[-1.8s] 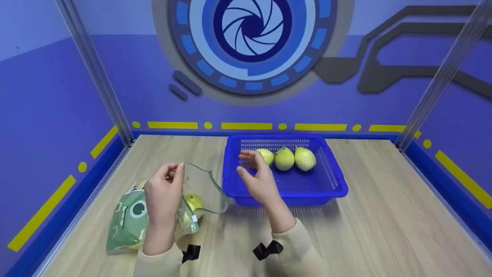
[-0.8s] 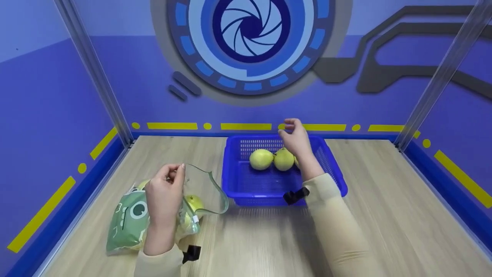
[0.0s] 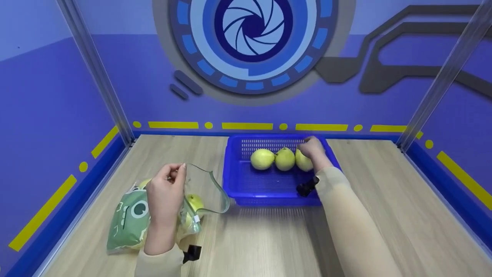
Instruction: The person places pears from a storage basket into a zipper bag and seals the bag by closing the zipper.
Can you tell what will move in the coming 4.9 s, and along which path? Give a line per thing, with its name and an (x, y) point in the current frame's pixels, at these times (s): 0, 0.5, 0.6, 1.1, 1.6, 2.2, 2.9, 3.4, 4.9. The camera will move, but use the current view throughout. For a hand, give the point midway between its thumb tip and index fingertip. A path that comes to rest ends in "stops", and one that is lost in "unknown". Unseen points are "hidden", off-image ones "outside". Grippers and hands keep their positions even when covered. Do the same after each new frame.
yellow-green pear: (304, 160) (304, 166) (303, 168) (303, 170) (304, 166) (298, 159) (286, 154) (279, 154) (211, 181)
right hand: (305, 146) (301, 165) (301, 170) (301, 171) (299, 165) (291, 154) (281, 151) (276, 148) (206, 180)

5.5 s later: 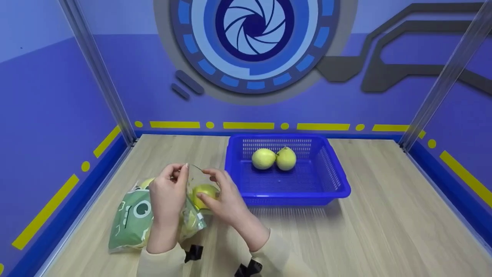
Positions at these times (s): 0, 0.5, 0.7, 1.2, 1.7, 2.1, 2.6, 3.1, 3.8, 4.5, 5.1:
right hand: (203, 184) (215, 178) (217, 176) (234, 166) (262, 154) (280, 142) (288, 137) (290, 147) (285, 161) (287, 165) (285, 151)

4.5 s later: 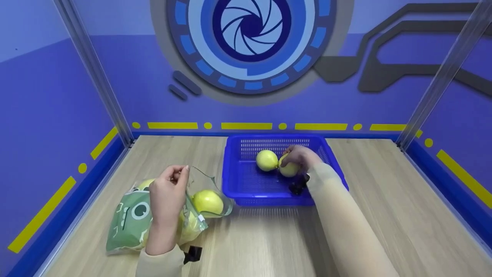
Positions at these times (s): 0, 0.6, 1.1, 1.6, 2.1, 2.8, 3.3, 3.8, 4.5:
yellow-green pear: (289, 165) (287, 154) (271, 153) (245, 165) (221, 178) (197, 189) (188, 191) hidden hidden
right hand: (285, 165) (283, 151) (269, 148) (245, 160) (222, 174) (195, 186) (197, 186) (190, 204) (199, 195)

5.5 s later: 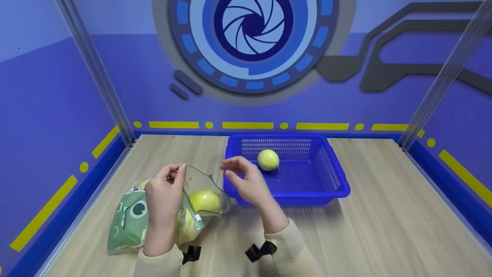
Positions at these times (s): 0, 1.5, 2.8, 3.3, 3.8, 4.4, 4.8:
yellow-green pear: (268, 160) (268, 160) (272, 168) (267, 155) (259, 151) (245, 161) (225, 174)
right hand: (227, 170) (266, 138) (268, 168) (263, 154) (256, 147) (245, 157) (224, 171)

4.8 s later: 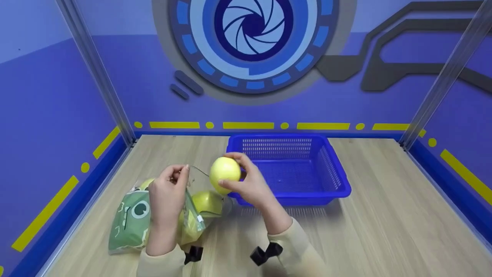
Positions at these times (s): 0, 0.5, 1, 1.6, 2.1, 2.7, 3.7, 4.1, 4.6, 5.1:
clear zipper bag with green print: (160, 212) (159, 212) (160, 212) (159, 212) (162, 212) (163, 210) (164, 192) (175, 181) (183, 190) (186, 187)
yellow-green pear: (207, 203) (207, 203) (207, 203) (207, 203) (207, 203) (205, 200) (184, 171) (190, 156) (200, 180) (196, 177)
yellow-green pear: (225, 175) (206, 189) (200, 191) (195, 193) (191, 194) (185, 194) (154, 177) (165, 159) (173, 168) (172, 168)
left hand: (191, 171) (189, 170) (192, 171) (194, 171) (187, 170) (179, 170) (138, 142) (131, 122) (183, 147) (165, 177)
right hand: (224, 171) (204, 189) (196, 192) (196, 194) (226, 198) (227, 214) (203, 169) (188, 136) (189, 158) (189, 153)

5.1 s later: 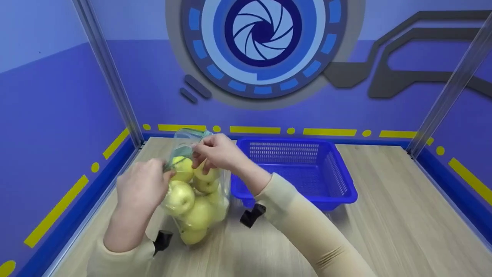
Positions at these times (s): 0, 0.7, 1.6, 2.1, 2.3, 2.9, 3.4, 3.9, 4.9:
clear zipper bag with green print: (194, 189) (186, 188) (186, 187) (187, 186) (188, 187) (179, 190) (182, 189) stops
yellow-green pear: (205, 178) (203, 176) (203, 184) (207, 182) (207, 183) (195, 188) (197, 188) (193, 193) (188, 197)
yellow-green pear: (181, 168) (183, 164) (189, 166) (192, 165) (192, 166) (188, 167) (194, 166) (195, 171) hidden
left hand: (174, 178) (158, 162) (147, 161) (139, 170) (138, 173) (119, 147) (125, 149) (134, 147) (131, 147)
right hand: (198, 154) (226, 146) (235, 143) (235, 138) (235, 137) (234, 146) (233, 149) (163, 142) (148, 148)

